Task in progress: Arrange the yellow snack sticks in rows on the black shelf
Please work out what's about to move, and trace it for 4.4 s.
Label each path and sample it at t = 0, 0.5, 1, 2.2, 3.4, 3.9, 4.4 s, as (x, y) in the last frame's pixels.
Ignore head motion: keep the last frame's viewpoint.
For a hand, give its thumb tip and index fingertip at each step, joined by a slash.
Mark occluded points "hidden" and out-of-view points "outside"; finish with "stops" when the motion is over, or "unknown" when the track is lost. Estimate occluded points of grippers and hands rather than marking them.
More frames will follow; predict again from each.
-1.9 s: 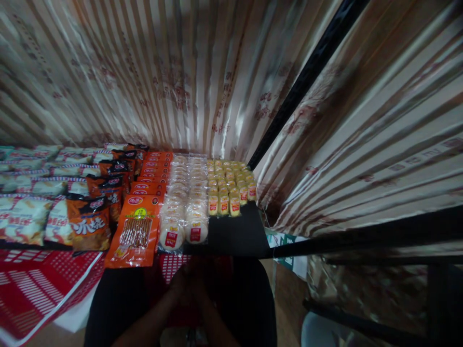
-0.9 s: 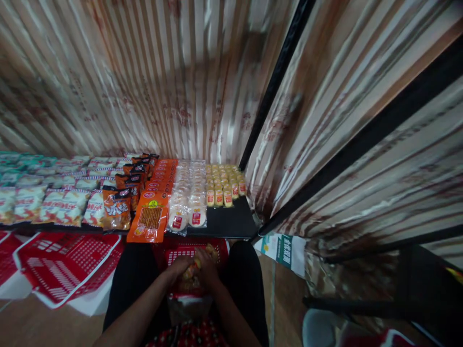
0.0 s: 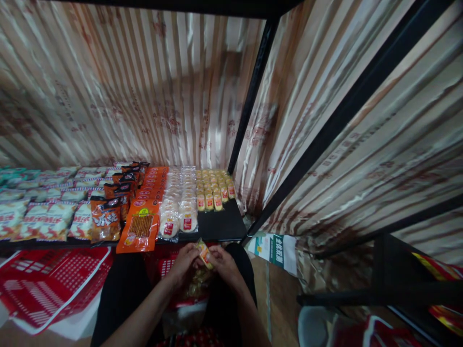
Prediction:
yellow snack packet with red label: (205, 254) (217, 230) (226, 216) (231, 202) (227, 200) stops
left hand: (204, 248)/(202, 250) (216, 224)/(214, 226) (223, 220)/(224, 217) (231, 207)/(231, 204) (225, 212)/(229, 205) (226, 212)/(230, 206) (229, 209)/(232, 205)
right hand: (208, 254)/(207, 255) (221, 233)/(220, 229) (227, 221)/(229, 216) (231, 208)/(235, 201) stops

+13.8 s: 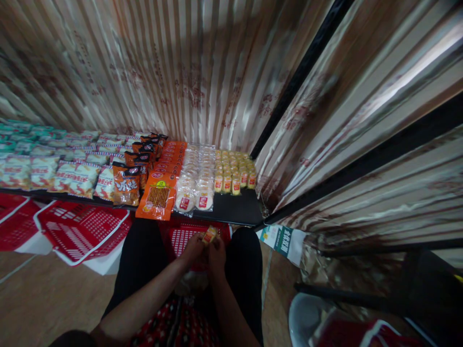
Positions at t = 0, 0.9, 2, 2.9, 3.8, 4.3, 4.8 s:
yellow snack packet with red label: (211, 235) (223, 233) (235, 223) (247, 201) (249, 187) stops
left hand: (207, 245)/(212, 242) (214, 239)/(218, 241) (230, 224)/(235, 224) (244, 210)/(247, 203) (251, 196)/(252, 190) unknown

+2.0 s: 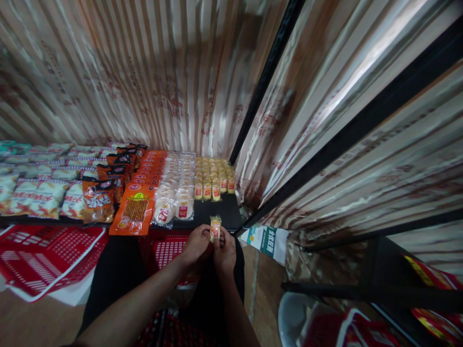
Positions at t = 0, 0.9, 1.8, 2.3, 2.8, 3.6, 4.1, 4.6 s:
yellow snack packet with red label: (215, 229) (226, 207) (227, 192) stops
left hand: (209, 232)/(215, 231) (223, 215)/(226, 208) (229, 201)/(230, 195) unknown
right hand: (217, 236)/(219, 227) (226, 219)/(230, 208) (228, 203)/(230, 194) (228, 201)/(229, 193) (228, 202)/(226, 192) (224, 203)/(224, 194) (224, 208)/(223, 198) (218, 219)/(216, 210)

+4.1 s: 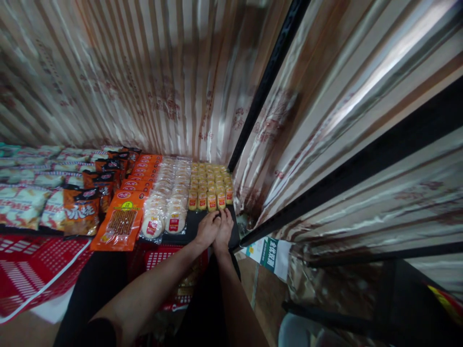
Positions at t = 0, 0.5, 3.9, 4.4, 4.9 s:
left hand: (218, 219)/(222, 213) (210, 234)/(216, 228) (162, 276)/(164, 275) (165, 262)/(164, 263) (169, 261)/(165, 265)
right hand: (220, 220)/(220, 209) (212, 233)/(211, 222) unknown

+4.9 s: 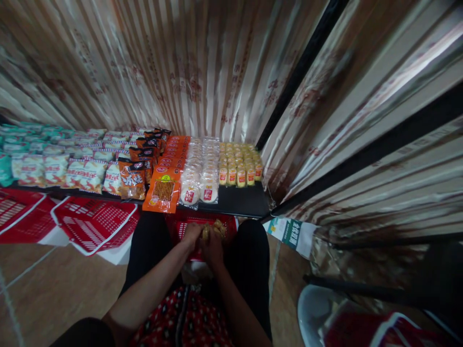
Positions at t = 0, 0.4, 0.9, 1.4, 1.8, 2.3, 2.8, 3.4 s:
yellow snack packet with red label: (205, 234) (214, 231) (222, 228) (226, 222) (228, 227) (224, 209) (231, 201) (230, 184)
left hand: (205, 226)/(203, 228) (209, 225)/(209, 228) (216, 226)/(218, 225) (220, 222)/(220, 214) (222, 225)/(224, 215) (221, 217)/(217, 215) (223, 212)/(227, 206) (229, 201)/(231, 188)
right hand: (203, 239)/(208, 227) (214, 235)/(217, 225) (227, 231)/(226, 222) (231, 224)/(231, 218) (235, 223)/(231, 217) (226, 217)/(230, 210) (233, 208)/(234, 204) (231, 192)/(231, 189)

